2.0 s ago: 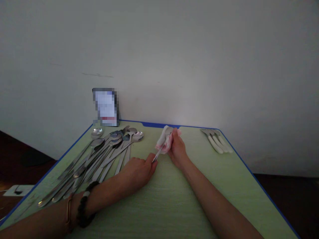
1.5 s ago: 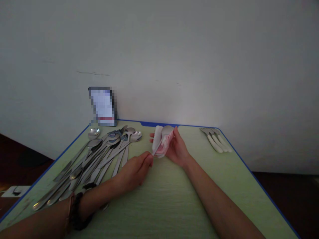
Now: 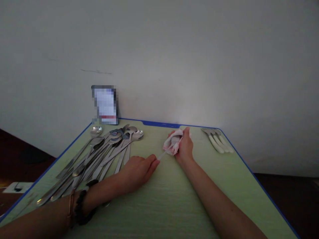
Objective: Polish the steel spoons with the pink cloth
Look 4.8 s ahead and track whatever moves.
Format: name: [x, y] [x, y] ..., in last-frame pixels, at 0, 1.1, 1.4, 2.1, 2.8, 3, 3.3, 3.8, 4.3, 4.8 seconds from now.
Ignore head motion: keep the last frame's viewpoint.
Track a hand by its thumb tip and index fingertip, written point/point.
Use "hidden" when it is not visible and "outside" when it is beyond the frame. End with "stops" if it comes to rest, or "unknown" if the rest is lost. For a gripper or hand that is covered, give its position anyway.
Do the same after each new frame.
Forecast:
pink and white cloth: [173, 143] [175, 141] [169, 137] [167, 133] [166, 138] [165, 137] [168, 134] [166, 136] [168, 140] [168, 140]
long steel spoon: [162, 155] [160, 148] [154, 145] [154, 146] [156, 154] [155, 153] [157, 153] [151, 146] [158, 150] [200, 144]
left hand: [156, 161]/[152, 166] [158, 156]/[149, 177] [155, 149]/[154, 166] [155, 151]/[152, 166] [155, 160]/[151, 168] [156, 159]/[150, 167] [156, 158]/[150, 171] [152, 149]/[148, 167] [157, 153]/[154, 171] [162, 164]/[159, 174]
right hand: [187, 125]/[176, 132] [183, 124]/[175, 127] [177, 128]/[176, 127] [174, 127]/[171, 123] [167, 133]/[165, 133] [168, 131]/[166, 130] [172, 127]/[170, 129] [168, 131]/[178, 121] [160, 149]/[158, 159] [197, 141]/[192, 141]

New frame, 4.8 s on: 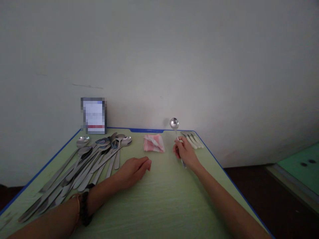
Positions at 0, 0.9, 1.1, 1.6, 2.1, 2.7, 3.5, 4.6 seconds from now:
pink and white cloth: [154, 143] [154, 143] [154, 143] [154, 143] [151, 140] [150, 140] [158, 139] [162, 134]
long steel spoon: [178, 142] [184, 141] [184, 141] [184, 141] [187, 145] stops
round steel soup spoon: [111, 155] [111, 155] [111, 155] [111, 155] [111, 155] [118, 151] [124, 156] [144, 152]
left hand: [150, 161]/[148, 171] [151, 168]/[145, 177] [151, 168]/[144, 177] [150, 169]/[146, 175] [121, 146]/[120, 145] [114, 159]/[113, 156] [122, 157]/[122, 158] [146, 153]/[148, 157]
right hand: [176, 140]/[173, 141] [185, 143]/[181, 141] [185, 143]/[181, 142] [180, 143]/[177, 137] [152, 147]/[152, 141] [155, 143]/[152, 140] [159, 141]/[159, 141] [166, 136]/[161, 134]

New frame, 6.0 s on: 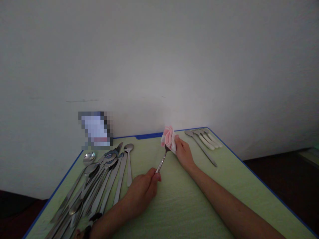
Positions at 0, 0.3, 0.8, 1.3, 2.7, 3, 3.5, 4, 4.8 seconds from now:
pink and white cloth: [169, 139] [164, 144] [175, 143] [166, 143] [171, 143] [169, 141] [166, 144] [168, 144] [168, 146]
left hand: [158, 174]/[159, 182] [156, 169]/[158, 178] [157, 171]/[159, 179] [157, 172]/[158, 180] [156, 172]/[160, 177] [156, 172]/[160, 177] [156, 172]/[159, 177] [159, 176]/[160, 180] [161, 180]/[159, 188]
right hand: [176, 135]/[174, 146] [168, 140]/[168, 141] [174, 139]/[172, 142] [167, 145]/[166, 151] [174, 137]/[167, 137] [171, 140]/[169, 137] [171, 144]/[168, 142] [168, 145]/[165, 142] [167, 150]/[164, 146]

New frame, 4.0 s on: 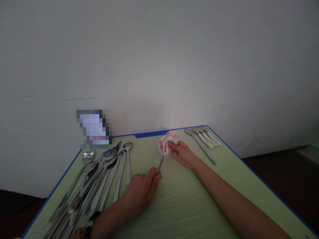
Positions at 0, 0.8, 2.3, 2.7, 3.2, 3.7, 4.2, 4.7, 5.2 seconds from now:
left hand: [158, 174]/[160, 178] [161, 178]/[158, 186] [161, 179]/[158, 188] [161, 180]/[157, 188] [161, 179]/[157, 188] [161, 180]/[157, 188] [161, 182]/[159, 187] [157, 183]/[165, 173] [158, 183]/[164, 184]
right hand: [168, 143]/[164, 140] [167, 148]/[164, 144] [166, 148]/[163, 144] [165, 147]/[162, 144] [165, 146]/[161, 144] [165, 145]/[161, 144] [164, 145]/[161, 144] [167, 154]/[164, 150] [165, 144]/[162, 144]

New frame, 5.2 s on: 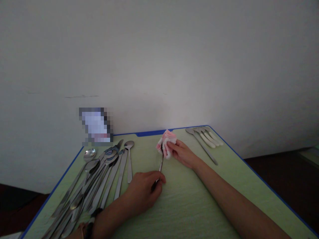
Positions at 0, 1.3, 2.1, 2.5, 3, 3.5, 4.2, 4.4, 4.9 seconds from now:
round steel soup spoon: [161, 166] [166, 168] [166, 166] [165, 164] [166, 164] [165, 161] [165, 158] [164, 161] [164, 161]
left hand: [159, 182]/[165, 183] [168, 200]/[175, 182] [167, 194]/[173, 185] [165, 190]/[173, 185] [166, 192]/[173, 185] [163, 183]/[170, 181] [162, 181]/[169, 180] [162, 183]/[169, 183] [162, 184]/[169, 184]
right hand: [167, 144]/[164, 143] [168, 141]/[165, 138] [168, 145]/[166, 140] [168, 144]/[165, 139] [167, 144]/[165, 139] [168, 143]/[166, 140] [170, 137]/[167, 137] [168, 139]/[166, 139] [168, 141]/[165, 139]

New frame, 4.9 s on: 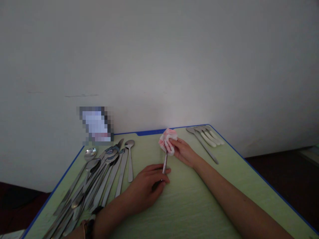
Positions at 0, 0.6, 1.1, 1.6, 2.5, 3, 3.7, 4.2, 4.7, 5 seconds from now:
pink and white cloth: [168, 141] [167, 141] [168, 141] [168, 141] [168, 142] [172, 140] [167, 145] [176, 137] stops
round steel soup spoon: [165, 160] [165, 160] [165, 161] [165, 160] [165, 162] [167, 158] [163, 152] [165, 157] [165, 159] [168, 159]
left hand: [163, 183]/[170, 184] [163, 183]/[170, 184] [163, 183]/[169, 184] [163, 182]/[170, 183] [163, 187]/[170, 183] [160, 185]/[170, 181] [157, 174]/[165, 168] [158, 177]/[162, 178] [159, 179]/[164, 183] [164, 181]/[171, 185]
right hand: [168, 140]/[165, 138] [168, 140]/[165, 137] [168, 140]/[165, 138] [168, 140]/[164, 137] [167, 145]/[165, 140] [176, 131]/[172, 130] [167, 143]/[163, 143] [179, 129]/[177, 130] [172, 134]/[169, 138] [175, 132]/[169, 134]

